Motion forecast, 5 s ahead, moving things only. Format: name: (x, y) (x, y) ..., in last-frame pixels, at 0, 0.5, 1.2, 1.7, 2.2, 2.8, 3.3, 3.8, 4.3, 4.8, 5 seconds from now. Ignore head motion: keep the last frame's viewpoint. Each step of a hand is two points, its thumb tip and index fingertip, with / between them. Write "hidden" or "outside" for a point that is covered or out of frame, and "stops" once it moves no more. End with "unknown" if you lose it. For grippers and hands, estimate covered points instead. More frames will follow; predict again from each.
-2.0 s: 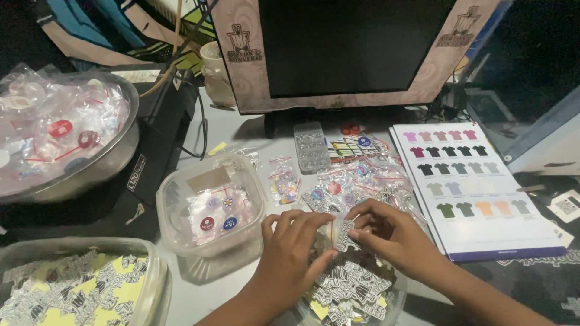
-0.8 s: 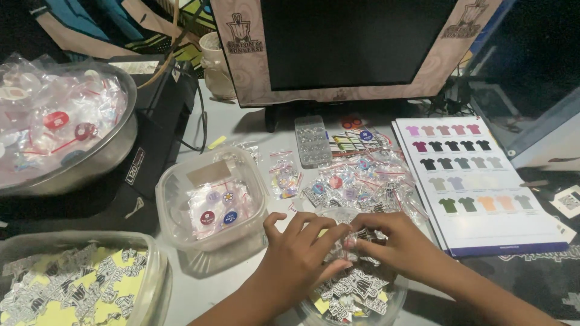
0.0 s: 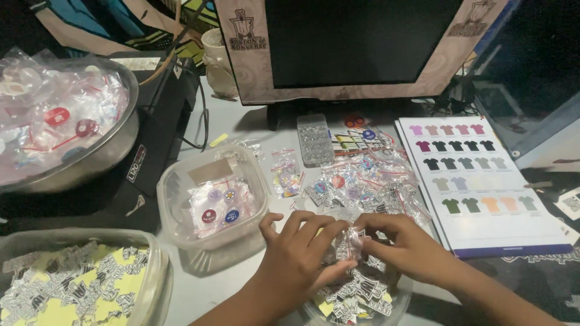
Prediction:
small clear zip bag with flower pin: (344, 245) (358, 267) (350, 258) (360, 265) (327, 235) (327, 233) (336, 238) stops
black-and-white logo sticker: (352, 242) hidden hidden hidden hidden (356, 218) (358, 232) stops
left hand: (356, 262)/(344, 225) (369, 284)/(365, 251) (362, 274)/(355, 237) (364, 278)/(364, 246) (348, 250)/(338, 216) (346, 249)/(336, 216) (352, 257)/(342, 220) (352, 258)/(342, 222) (350, 255)/(342, 220) (351, 255)/(340, 223) (353, 256)/(340, 225)
right hand: (353, 241)/(353, 242) (357, 264)/(367, 258) (350, 256)/(346, 257) (353, 263)/(363, 261) (342, 255)/(352, 230) (365, 214)/(359, 214) (354, 233)/(361, 236) stops

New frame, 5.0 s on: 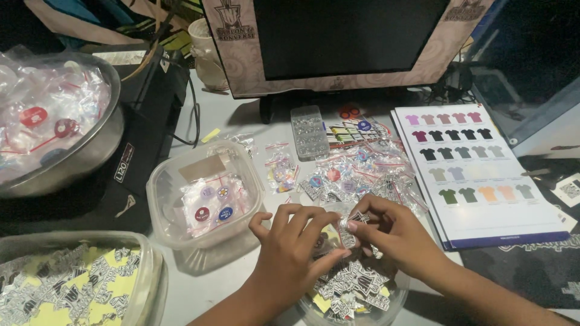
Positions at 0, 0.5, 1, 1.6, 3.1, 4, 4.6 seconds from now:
small clear zip bag with flower pin: (331, 236) (336, 241) (340, 244) (341, 247) (337, 230) stops
left hand: (348, 251)/(334, 220) (355, 260)/(343, 222) (353, 258)/(345, 228) (355, 263)/(345, 228) (324, 231)/(328, 217) (323, 228)/(323, 218) (339, 245)/(336, 204)
right hand: (348, 227)/(353, 228) (344, 236)/(343, 224) (343, 242)/(351, 241) (345, 246)/(352, 242) (351, 226)/(359, 226) (349, 228)/(352, 232) (351, 228)/(348, 224)

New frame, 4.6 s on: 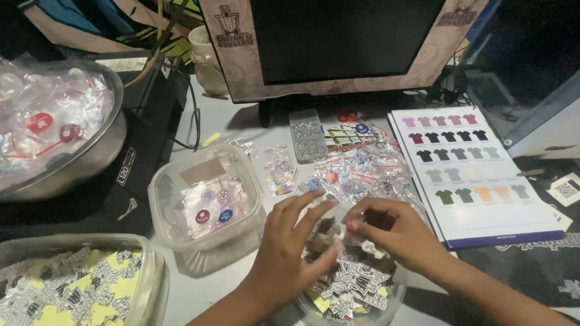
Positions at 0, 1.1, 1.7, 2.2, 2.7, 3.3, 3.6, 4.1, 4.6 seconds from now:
small clear zip bag with flower pin: (332, 232) (323, 229) (321, 227) (330, 233) (341, 243) (347, 252) (333, 237) (334, 245) (334, 238)
black-and-white logo sticker: hidden hidden (349, 211) (343, 230) hidden hidden hidden hidden hidden
left hand: (337, 245)/(333, 204) (333, 239)/(324, 209) (334, 239)/(323, 209) (339, 245)/(331, 215) (343, 247)/(344, 228) (356, 261)/(350, 231) (336, 247)/(329, 208) (330, 237)/(328, 235) (325, 235)/(324, 218)
right hand: (349, 229)/(346, 225) (343, 237)/(346, 232) (355, 222)/(357, 199) (347, 227)/(343, 224) (346, 232)/(340, 222) (351, 246)/(360, 242) (342, 233)/(364, 239) (340, 241)/(364, 243) (346, 234)/(349, 235)

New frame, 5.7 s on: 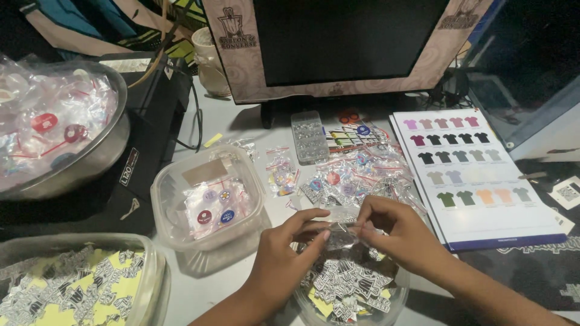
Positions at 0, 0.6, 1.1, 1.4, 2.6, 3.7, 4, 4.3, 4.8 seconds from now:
small clear zip bag with flower pin: (339, 234) (338, 231) (342, 236) (341, 241) (363, 183) stops
small clear zip bag with blue pin: (227, 215) (227, 215) (227, 215) (227, 215) (227, 215) hidden hidden (311, 241) (328, 263)
left hand: (327, 237)/(328, 215) (329, 241)/(325, 213) (337, 248)/(331, 220) (326, 235)/(325, 228) (285, 213)/(284, 198) (257, 199)/(235, 208) (274, 207)/(262, 221) (322, 240)/(308, 231) (335, 246)/(317, 217)
right hand: (355, 229)/(361, 232) (350, 236)/(344, 226) (350, 236)/(355, 238) (356, 234)/(348, 227) (377, 173)/(387, 147) (375, 186)/(387, 168) (387, 186)/(398, 167) (349, 257)/(347, 229) (341, 260)/(339, 255)

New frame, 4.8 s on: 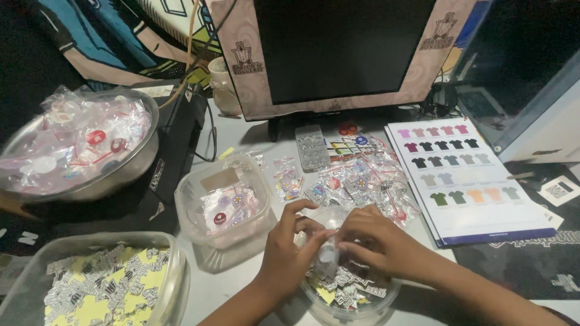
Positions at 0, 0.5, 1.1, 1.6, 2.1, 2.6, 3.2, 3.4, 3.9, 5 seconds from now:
small clear zip bag with blue pin: (328, 254) (349, 239) (341, 242) (321, 236) (326, 246) (321, 237) (328, 232) stops
black-and-white logo sticker: hidden hidden hidden hidden hidden hidden (339, 215) (342, 218) (355, 218) (343, 230)
left hand: (332, 234)/(316, 210) (348, 259)/(339, 209) (352, 264)/(343, 226) (341, 246)/(328, 219) (339, 252)/(333, 227) (338, 245)/(329, 222) (334, 242)/(330, 220) stops
right hand: (340, 250)/(338, 247) (352, 225)/(348, 220) (348, 229)/(343, 213) (346, 256)/(348, 235) (340, 254)/(335, 238) (339, 254)/(343, 230) (347, 227)/(351, 231) (353, 220)/(347, 225) (364, 203)/(357, 213) (348, 239)/(345, 221)

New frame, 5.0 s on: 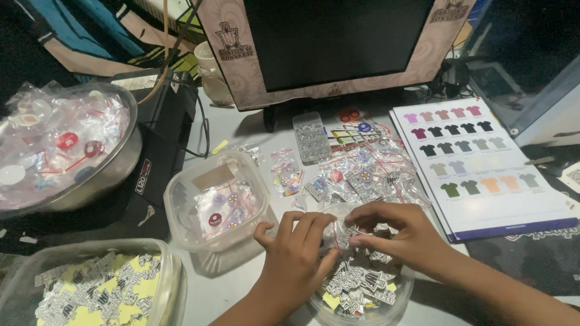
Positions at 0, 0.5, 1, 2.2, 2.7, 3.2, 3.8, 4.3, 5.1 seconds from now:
small clear zip bag with blue pin: (333, 235) (333, 236) (339, 244) (340, 243) (342, 248) (341, 246) (345, 251) (341, 248) (342, 246)
black-and-white logo sticker: (347, 233) (344, 235) (347, 239) (350, 239) (361, 230) (361, 230) hidden hidden hidden
left hand: (336, 249)/(331, 221) (338, 250)/(331, 222) (340, 254)/(340, 226) (351, 253)/(341, 226) (356, 259)/(351, 224) (357, 258)/(346, 227) (357, 258)/(343, 233) (336, 242)/(340, 239) (333, 237)/(340, 237)
right hand: (353, 243)/(349, 223) (351, 236)/(344, 233) (351, 237)/(351, 230) (355, 231)/(357, 229) (353, 234)/(344, 221) (352, 235)/(351, 234) (348, 241)/(371, 243) (348, 246)/(362, 241) (350, 245)/(352, 245)

